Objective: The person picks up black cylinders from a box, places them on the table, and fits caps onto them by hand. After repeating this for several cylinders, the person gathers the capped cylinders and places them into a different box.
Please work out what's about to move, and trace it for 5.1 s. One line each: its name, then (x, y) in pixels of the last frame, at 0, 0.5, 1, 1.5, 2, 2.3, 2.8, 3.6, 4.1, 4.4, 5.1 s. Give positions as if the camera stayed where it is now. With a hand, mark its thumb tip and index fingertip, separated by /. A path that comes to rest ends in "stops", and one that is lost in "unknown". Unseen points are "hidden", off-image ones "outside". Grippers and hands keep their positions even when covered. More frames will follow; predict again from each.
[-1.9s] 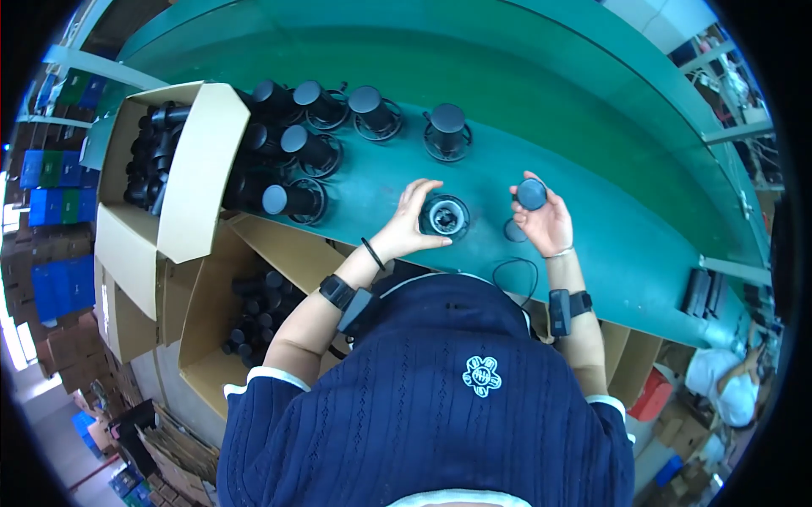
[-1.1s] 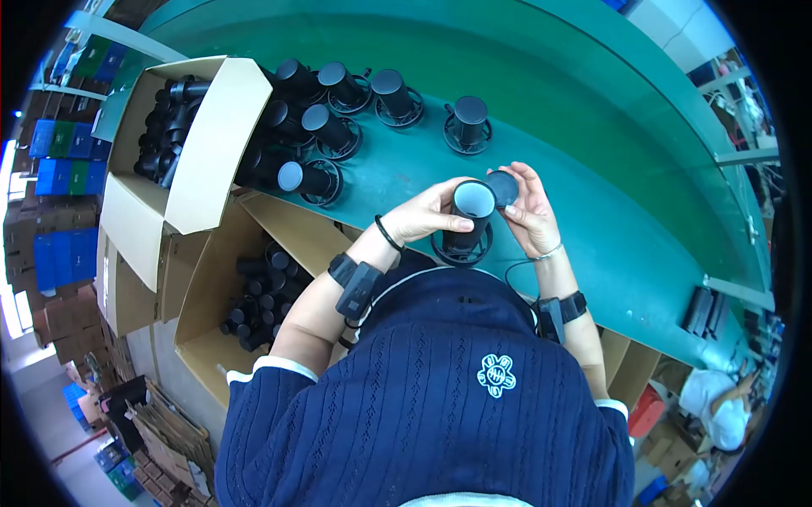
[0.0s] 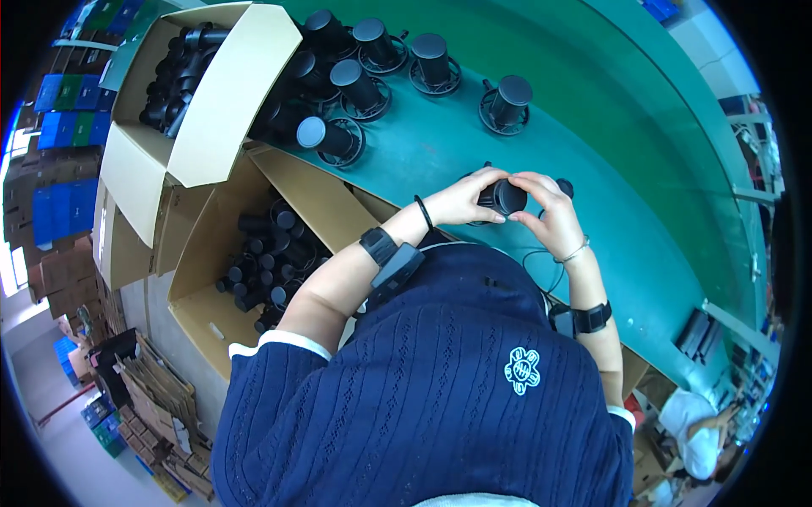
black cylinder with handle: (490, 199) (489, 198) (489, 199) (488, 198) (487, 202) (484, 200) (427, 148) (409, 106) stops
round black cap: (510, 196) (516, 198) (514, 199) (514, 199) (505, 207) (499, 204) (429, 141) (411, 94) stops
black cylinder with handle: (507, 104) (507, 104) (507, 104) (507, 104) (507, 104) (507, 104) (505, 104) (436, 193) (388, 175) (373, 163) (370, 176)
left hand: (502, 224)/(511, 178) (520, 223)/(519, 181) (521, 219)/(520, 187) (520, 219)/(520, 188) (511, 221)/(512, 177) (511, 222)/(510, 173) (451, 163)/(434, 126) (405, 114)/(384, 85) (399, 203)/(397, 203) (385, 198)/(382, 204) (451, 216)/(449, 213)
right hand: (515, 219)/(514, 182) (522, 220)/(523, 186) (522, 222)/(521, 189) (520, 222)/(520, 191) (512, 204)/(506, 187) (504, 203)/(495, 187) (516, 120)/(529, 89) (453, 207)/(436, 167) (405, 191)/(378, 153) (394, 198)/(370, 141) (529, 267)/(534, 254)

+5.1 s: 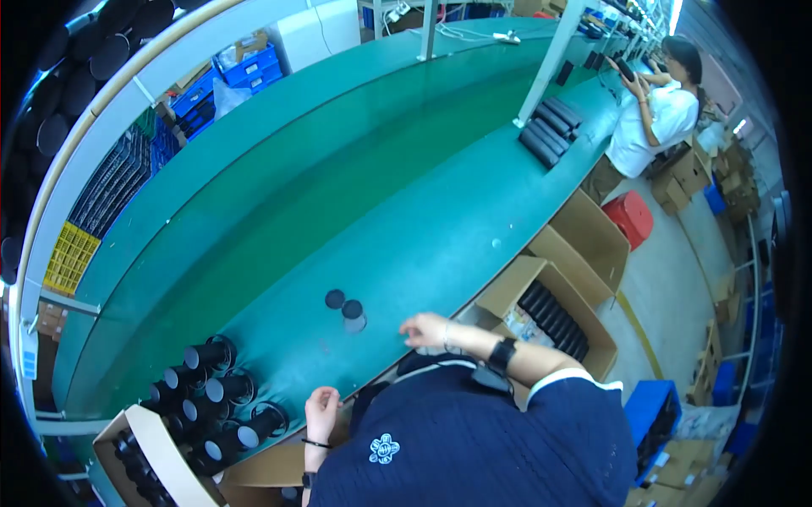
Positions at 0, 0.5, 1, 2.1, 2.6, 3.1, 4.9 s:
black cylinder with handle: hidden hidden hidden (159, 498) outside outside (296, 357)
black cylinder with handle: hidden hidden hidden (184, 490) outside (149, 482) hidden
left hand: (334, 393)/(333, 392) (322, 483)/(310, 477) outside outside outside unknown
right hand: (405, 348)/(400, 337) (340, 418)/(328, 415) unknown

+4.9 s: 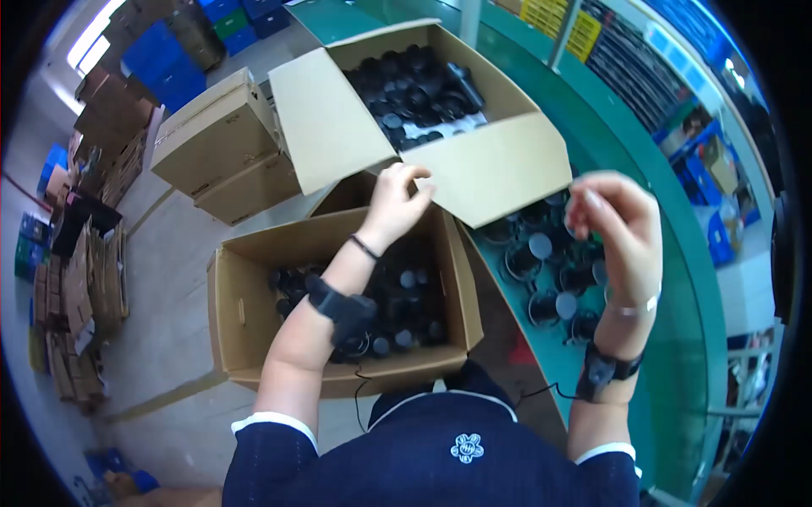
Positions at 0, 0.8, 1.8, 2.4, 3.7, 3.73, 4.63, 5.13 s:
black cylinder with handle: hidden (456, 97) (697, 348) (605, 365) hidden hidden (616, 350) (616, 350)
black cylinder with handle: hidden hidden hidden hidden (456, 98) (453, 98) (672, 363) (639, 341)
left hand: (428, 186)/(423, 171) (431, 176)/(413, 150) (418, 171)/(408, 142) (413, 167)/(405, 144) (434, 189)/(414, 150) (434, 189)/(413, 151) (411, 178)/(401, 143) (405, 176)/(397, 143)
right hand: (587, 189)/(572, 183) (452, 75)/(446, 73) (702, 336)/(705, 320) (598, 370)/(594, 372) (458, 105)/(455, 96) (457, 104)/(454, 95) (650, 374)/(662, 368) (623, 358)/(625, 356)

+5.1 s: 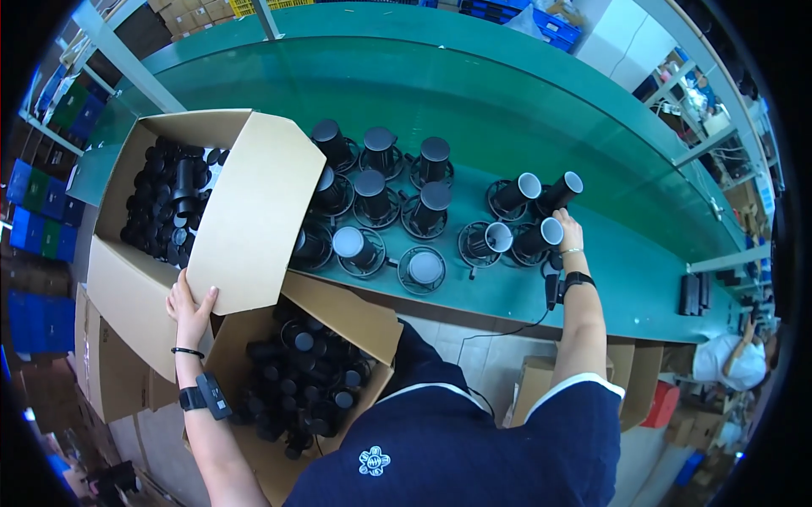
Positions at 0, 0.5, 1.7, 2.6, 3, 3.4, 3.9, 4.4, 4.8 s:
black cylinder with handle: (187, 184) hidden (141, 175) (531, 288) (525, 287) (521, 287) hidden hidden hidden
left hand: (213, 289)/(186, 269) (220, 287)/(187, 267) (234, 290)/(197, 269) (220, 278)/(189, 260) (219, 278)/(189, 261) (224, 279)/(193, 260) (232, 286)/(198, 268) (228, 290)/(196, 272) (231, 290)/(205, 275)
right hand: (556, 221)/(557, 219) (590, 184)/(584, 176) (151, 176)/(148, 161) (518, 307)/(516, 304) (512, 312)/(510, 300) (487, 324)/(486, 315) (115, 247)/(120, 245) (181, 211)/(157, 199) (177, 254)/(150, 244)

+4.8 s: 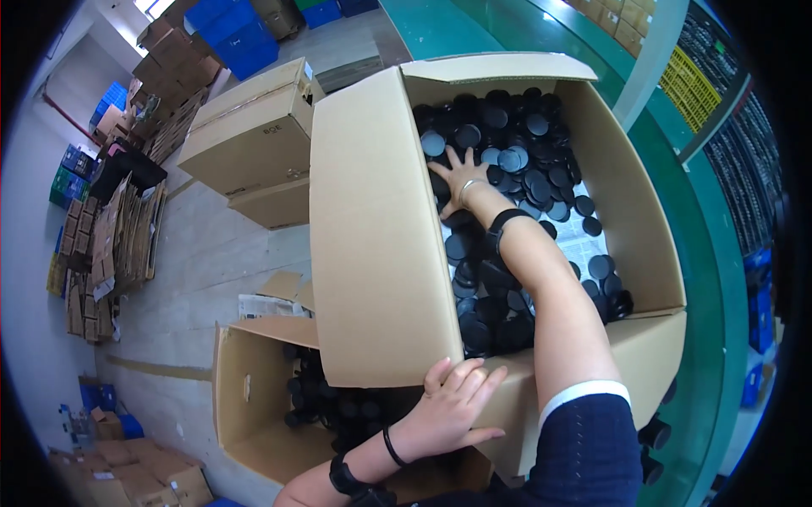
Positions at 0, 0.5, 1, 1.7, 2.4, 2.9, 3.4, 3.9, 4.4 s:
left hand: (506, 431)/(500, 372) (506, 433)/(501, 374) (507, 429)/(502, 373) (506, 431)/(500, 374) (507, 431)/(504, 372) (508, 430)/(507, 369) (526, 400)/(519, 331) (498, 190)/(470, 183) (492, 182)/(480, 191)
right hand: (448, 214)/(433, 161) (457, 213)/(434, 159) (463, 206)/(429, 164) (467, 218)/(436, 186) (473, 211)/(439, 189) (476, 201)/(450, 176) (538, 225)/(526, 191) (525, 272)/(525, 202) (503, 249)/(503, 185)

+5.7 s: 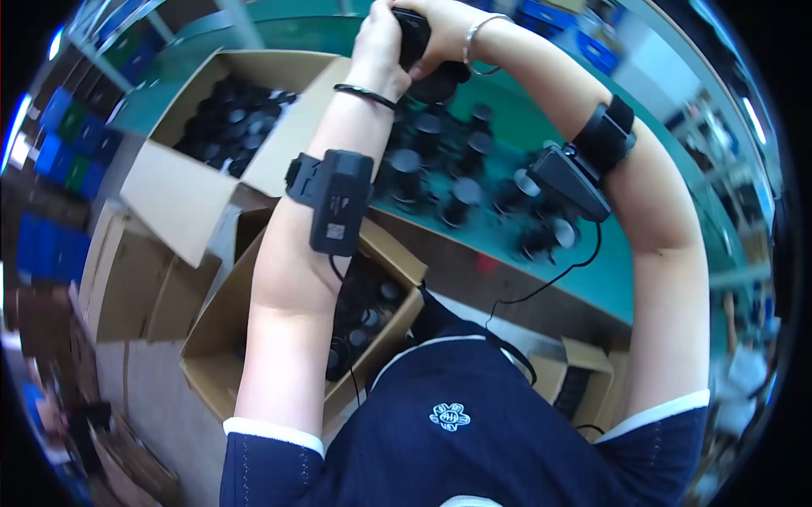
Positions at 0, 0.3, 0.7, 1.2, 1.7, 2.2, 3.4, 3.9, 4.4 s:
handful of round black caps: (424, 53) (631, 182) (605, 240) (565, 226) (580, 236) (593, 236) stops
left hand: outside/(416, 9) (630, 128)/(630, 137) (615, 209)/(612, 212) (584, 205)/(579, 204) (591, 224)/(583, 209) (609, 238)/(607, 218) (641, 313)/(641, 313) (634, 394)/(638, 387) (615, 437)/(619, 434)
right hand: (412, 77)/(388, 18) (621, 197)/(630, 134) (602, 251)/(616, 212) (573, 240)/(585, 208) (582, 256)/(594, 219) (637, 228)/(635, 225) (652, 294)/(651, 290) (641, 344)/(641, 340) (651, 407)/(653, 402)

